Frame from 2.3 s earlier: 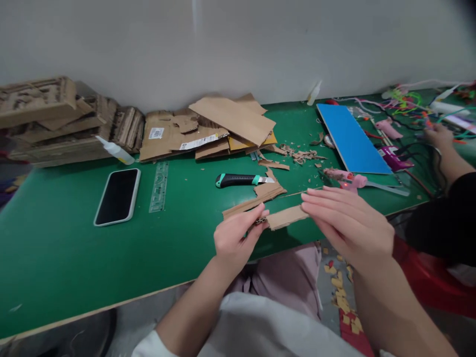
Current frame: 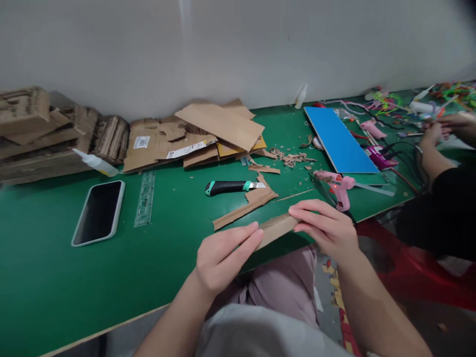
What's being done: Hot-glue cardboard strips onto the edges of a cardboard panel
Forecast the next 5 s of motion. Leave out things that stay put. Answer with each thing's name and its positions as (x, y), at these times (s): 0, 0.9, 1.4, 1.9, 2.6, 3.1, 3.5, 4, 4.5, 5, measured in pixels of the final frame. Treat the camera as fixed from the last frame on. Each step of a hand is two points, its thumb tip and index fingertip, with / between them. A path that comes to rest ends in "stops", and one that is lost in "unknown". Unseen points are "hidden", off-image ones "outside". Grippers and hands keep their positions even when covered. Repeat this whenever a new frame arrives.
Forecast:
corrugated cardboard panel: (272, 223) hidden hidden (271, 222) (274, 222) (277, 221) (275, 225) (258, 231) (271, 222) (271, 219)
thin cardboard strip: (275, 231) (270, 226) (270, 226) (272, 226) (272, 226) (280, 221) (364, 213) (272, 226) (294, 191) (300, 188)
left hand: (249, 243)/(261, 235) (245, 238)/(259, 231) (247, 239)/(261, 233) (257, 250)/(261, 232) (259, 245)/(261, 232) (259, 244)/(263, 234) (256, 239)/(257, 226) (253, 237)/(251, 221) (254, 232)/(255, 225) (257, 231)/(261, 224)
right hand: (296, 225)/(289, 213) (303, 216)/(287, 209) (299, 218)/(287, 211) (298, 219)/(289, 212) (301, 219)/(287, 210) (294, 222)/(286, 231) (324, 221)/(340, 206) (293, 226)/(279, 226) (309, 191)/(308, 188) (330, 189)/(335, 187)

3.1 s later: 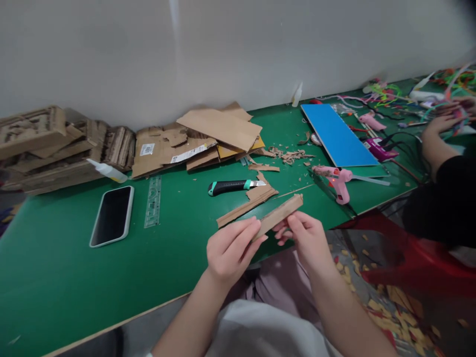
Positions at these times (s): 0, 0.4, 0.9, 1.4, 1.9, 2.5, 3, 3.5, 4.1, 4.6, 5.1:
corrugated cardboard panel: (274, 214) (272, 217) (257, 223) (269, 215) (269, 213) (266, 205) (262, 201) (261, 203) (262, 202) (270, 204) (269, 203)
thin cardboard strip: (278, 215) (353, 201) (270, 220) (293, 187) (299, 184) stops
pink hot glue gun: (338, 178) (338, 178) (338, 178) (338, 178) (337, 175) (366, 181) (342, 169) (353, 167) (327, 223) (323, 239) (320, 233)
left hand: (259, 237)/(261, 226) (255, 232)/(254, 218) (252, 230)/(248, 214) (253, 226)/(255, 219) (257, 225)/(260, 218) (258, 213)/(258, 208) (249, 208)/(249, 207) (250, 209)/(250, 206) (254, 212)/(256, 206) (258, 219)/(262, 211) (257, 220)/(262, 211)
right hand: (291, 215)/(284, 224) (316, 210)/(328, 195) (289, 218)/(275, 218) (307, 185)/(307, 183) (328, 183)/(334, 181) (363, 185)/(346, 185) (332, 176)/(339, 184) (347, 173)/(340, 174) (315, 237)/(312, 230) (313, 253)/(310, 246) (311, 250)/(313, 251)

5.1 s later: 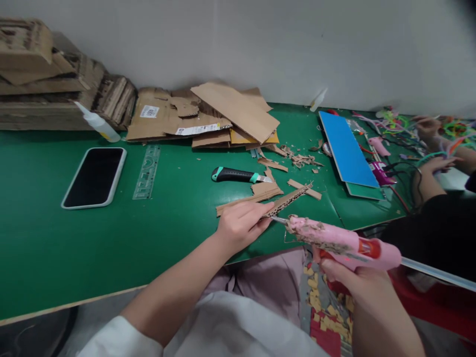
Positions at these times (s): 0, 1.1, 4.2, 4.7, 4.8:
pink hot glue gun: (342, 244) (365, 260) hidden (356, 229) (357, 229)
right hand: (319, 258)/(318, 259) (332, 267)/(313, 261) unknown

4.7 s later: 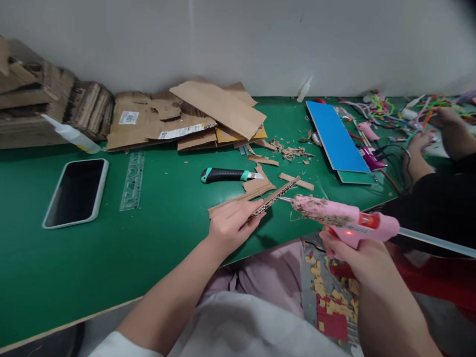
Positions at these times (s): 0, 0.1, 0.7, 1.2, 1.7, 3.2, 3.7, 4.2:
pink hot glue gun: (346, 218) (347, 217) (352, 213) (357, 208) (360, 205) hidden (336, 227) hidden

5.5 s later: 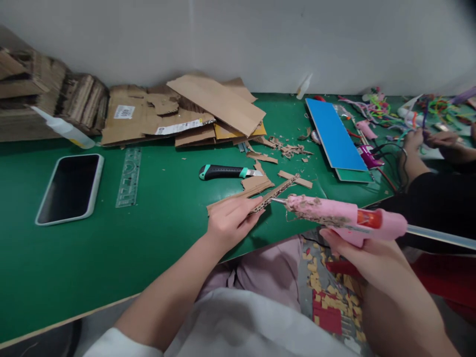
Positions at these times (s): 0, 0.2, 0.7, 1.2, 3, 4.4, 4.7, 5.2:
pink hot glue gun: (345, 218) (347, 218) (349, 216) (352, 214) (361, 206) (365, 203) (366, 203) (364, 199)
right hand: (324, 229)/(337, 247) (325, 228)/(335, 244) (328, 226)/(333, 237) (332, 227)/(335, 233) (337, 220)/(346, 229) (339, 215)/(343, 220) (341, 215)/(349, 223) (346, 211)/(356, 221)

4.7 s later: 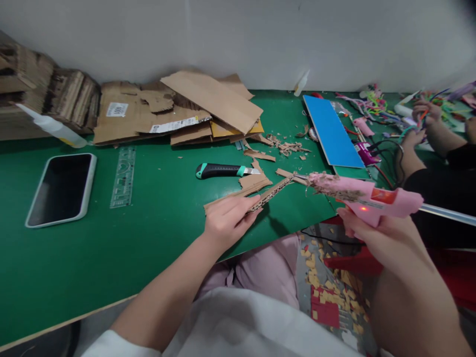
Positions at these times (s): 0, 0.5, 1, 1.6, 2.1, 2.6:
pink hot glue gun: (364, 197) (362, 193) (353, 215) (347, 215) (346, 219) (343, 221)
right hand: (339, 210)/(348, 218) (345, 206)/(354, 216) (324, 227)/(333, 241) (326, 227)/(329, 237) (323, 229)/(323, 233) (325, 228)/(298, 211)

